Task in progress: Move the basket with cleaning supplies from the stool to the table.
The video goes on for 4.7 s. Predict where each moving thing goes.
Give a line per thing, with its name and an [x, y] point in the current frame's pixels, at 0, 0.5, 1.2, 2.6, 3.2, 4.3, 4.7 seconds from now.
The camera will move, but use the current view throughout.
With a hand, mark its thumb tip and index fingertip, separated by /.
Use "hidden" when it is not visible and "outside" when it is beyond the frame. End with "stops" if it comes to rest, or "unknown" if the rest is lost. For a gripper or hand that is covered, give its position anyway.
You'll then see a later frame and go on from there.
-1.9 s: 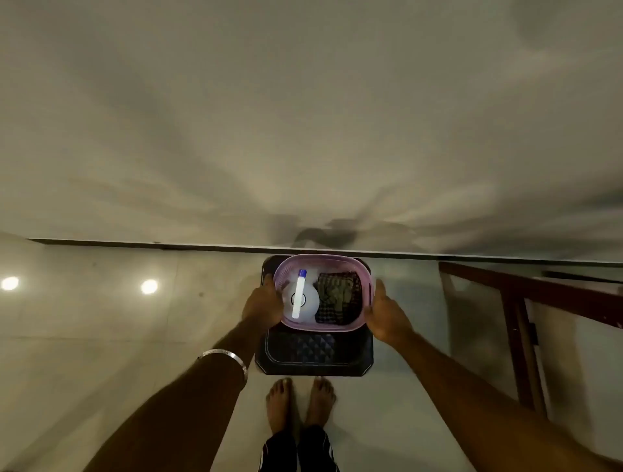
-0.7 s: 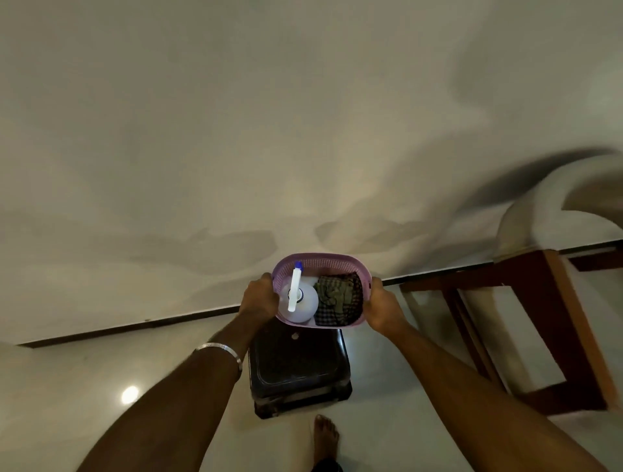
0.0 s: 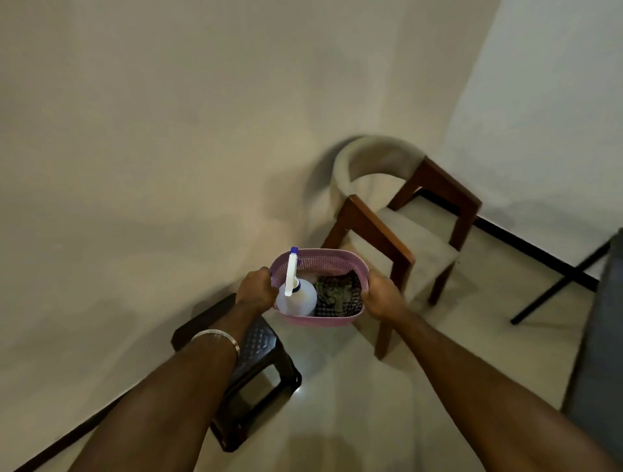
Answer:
pink plastic basket: [319, 286] [482, 360] outside outside outside outside outside
left hand: [278, 280]/[269, 282] [438, 335]/[423, 333] outside outside outside outside outside
right hand: [356, 287]/[361, 278] [546, 376]/[549, 366] outside outside outside outside outside

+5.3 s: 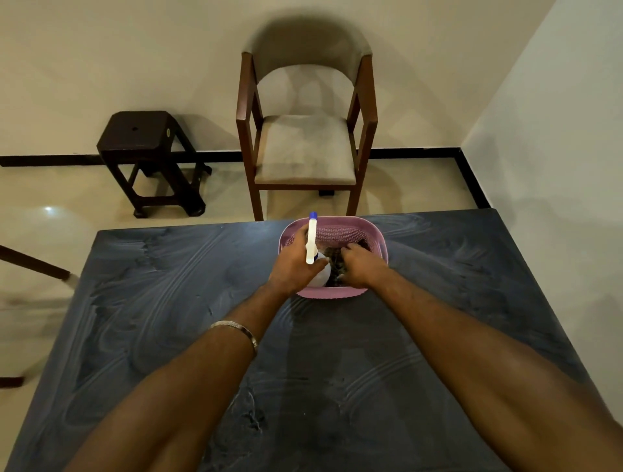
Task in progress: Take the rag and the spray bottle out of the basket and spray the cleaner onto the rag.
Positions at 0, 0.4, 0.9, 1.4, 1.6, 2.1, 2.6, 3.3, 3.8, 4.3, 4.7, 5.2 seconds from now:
white spray bottle with blue nozzle: [314, 257] [314, 258] [314, 257] [324, 250] [323, 280] [351, 446] outside outside outside outside outside outside
dark checkered rag: [341, 263] [349, 255] [340, 252] [390, 240] [391, 248] [436, 307] [473, 343] [419, 353] [422, 355] [404, 379] [398, 401] [417, 387]
left hand: [326, 257]/[311, 225] [326, 249]/[308, 223] [323, 248]/[309, 224] [338, 229]/[326, 202] [340, 250]/[333, 224] [393, 412]/[409, 396] outside/[407, 469] [379, 460]/[384, 435] outside outside/[324, 459] outside/[350, 441] outside
right hand: [337, 277]/[339, 252] [325, 285]/[329, 246] [342, 254]/[336, 246] [396, 230]/[386, 224] [390, 253]/[379, 242] [464, 310]/[431, 294] [508, 347]/[471, 325] [449, 352]/[406, 331] [465, 355]/[419, 334] [447, 372]/[403, 355] [429, 386]/[385, 378] [456, 378]/[413, 364]

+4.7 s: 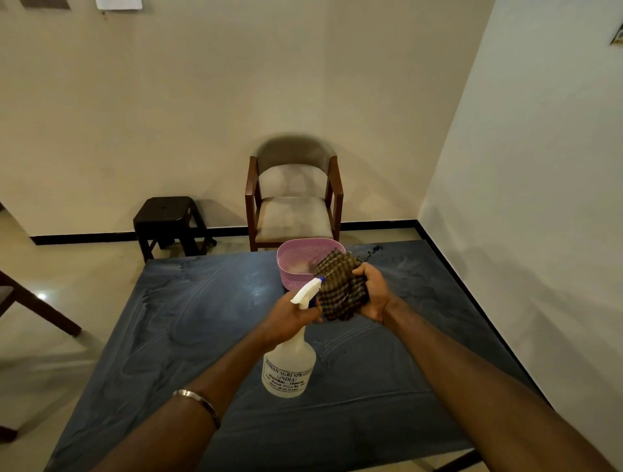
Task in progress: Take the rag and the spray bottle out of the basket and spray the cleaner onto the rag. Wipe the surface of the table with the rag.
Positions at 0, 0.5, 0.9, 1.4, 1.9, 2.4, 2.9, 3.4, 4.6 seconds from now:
white spray bottle with blue nozzle: [291, 348] [300, 374] [300, 332] [293, 253] [296, 244] [302, 261] [301, 261] stops
dark checkered rag: [341, 284] [350, 280] [345, 270] [331, 243] [328, 246] [334, 254] [333, 255] [326, 268] [162, 366]
left hand: [320, 313]/[317, 300] [334, 338]/[334, 329] [318, 303]/[315, 291] [302, 229]/[296, 219] [307, 222]/[298, 215] [312, 245]/[300, 236] [310, 255]/[296, 237] [285, 276]/[271, 256] [74, 351]/[85, 345]
right hand: [354, 273]/[334, 275] [367, 271]/[348, 269] [363, 261]/[345, 259] [346, 235]/[330, 235] [340, 239]/[327, 238] [344, 246]/[335, 249] [343, 248]/[333, 247] [339, 262]/[325, 259] [174, 354]/[161, 352]

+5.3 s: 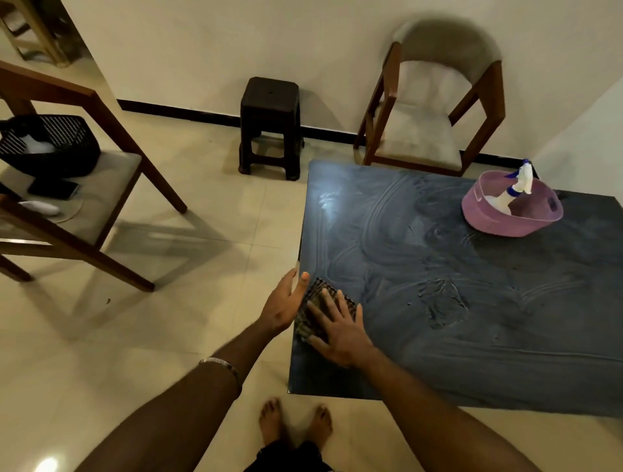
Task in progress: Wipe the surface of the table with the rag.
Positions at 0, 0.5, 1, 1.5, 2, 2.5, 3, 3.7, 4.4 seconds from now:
dark checkered rag: [322, 310] [315, 372] [318, 332] [360, 318] [309, 329] [318, 244] [323, 181] [391, 174] [400, 217]
left hand: [306, 272]/[297, 267] [301, 299]/[291, 293] [295, 296]/[287, 290] [298, 285]/[290, 280] [298, 255]/[288, 256] [303, 207]/[301, 215] [314, 160]/[319, 165] [321, 150]/[316, 159] [334, 180]/[323, 176]
right hand: [309, 336]/[308, 302] [298, 399]/[295, 369] [286, 354]/[291, 323] [341, 329]/[350, 302] [298, 353]/[289, 326] [303, 260]/[297, 241] [306, 192]/[307, 173] [379, 177]/[386, 165] [386, 220]/[397, 206]

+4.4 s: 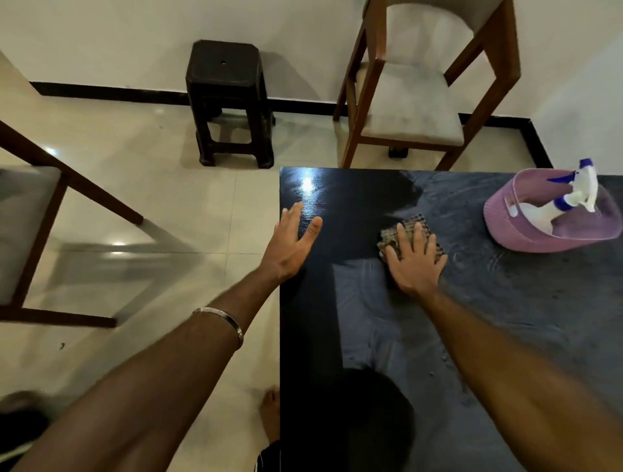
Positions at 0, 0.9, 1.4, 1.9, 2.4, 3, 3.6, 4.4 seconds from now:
dark checkered rag: [409, 243] [365, 303] [397, 433] [515, 461] outside [579, 468] outside outside
left hand: [317, 220]/[300, 203] [339, 299]/[316, 268] [401, 432]/[361, 373] outside/[331, 432] outside/[301, 439] outside/[499, 414] outside/[600, 394] [593, 451]/[532, 389]
right hand: [390, 250]/[403, 227] [342, 322]/[346, 288] outside/[366, 430] outside/[495, 434] outside outside/[556, 445] outside outside

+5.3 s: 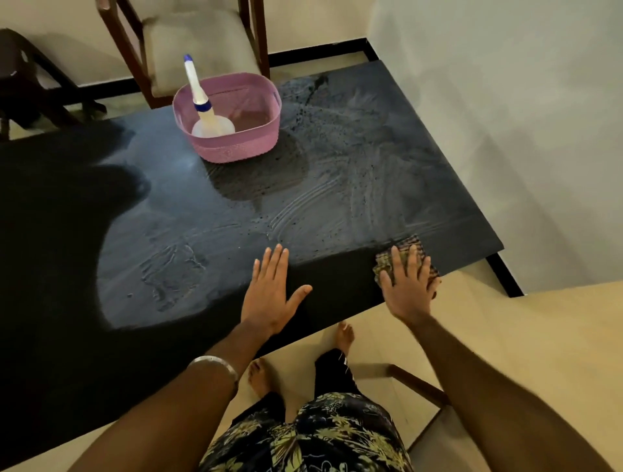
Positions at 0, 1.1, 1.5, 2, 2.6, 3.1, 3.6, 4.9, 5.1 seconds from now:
dark checkered rag: [403, 264] [489, 239] [472, 217] [327, 232] [365, 234] [411, 191] [377, 180] [210, 276] [188, 299]
left hand: [308, 282]/[283, 247] [416, 222]/[383, 195] [394, 222]/[361, 194] [335, 214]/[306, 190] [337, 210]/[305, 188] [341, 197]/[308, 176] [265, 219]/[232, 201] [169, 246]/[155, 222] [164, 244]/[147, 220]
right hand: [384, 273]/[397, 249] [476, 244]/[483, 228] [455, 215]/[465, 199] [304, 262]/[298, 230] [344, 249]/[346, 221] [396, 200]/[402, 177] [357, 185]/[368, 165] [189, 303]/[189, 271] [177, 325]/[165, 296]

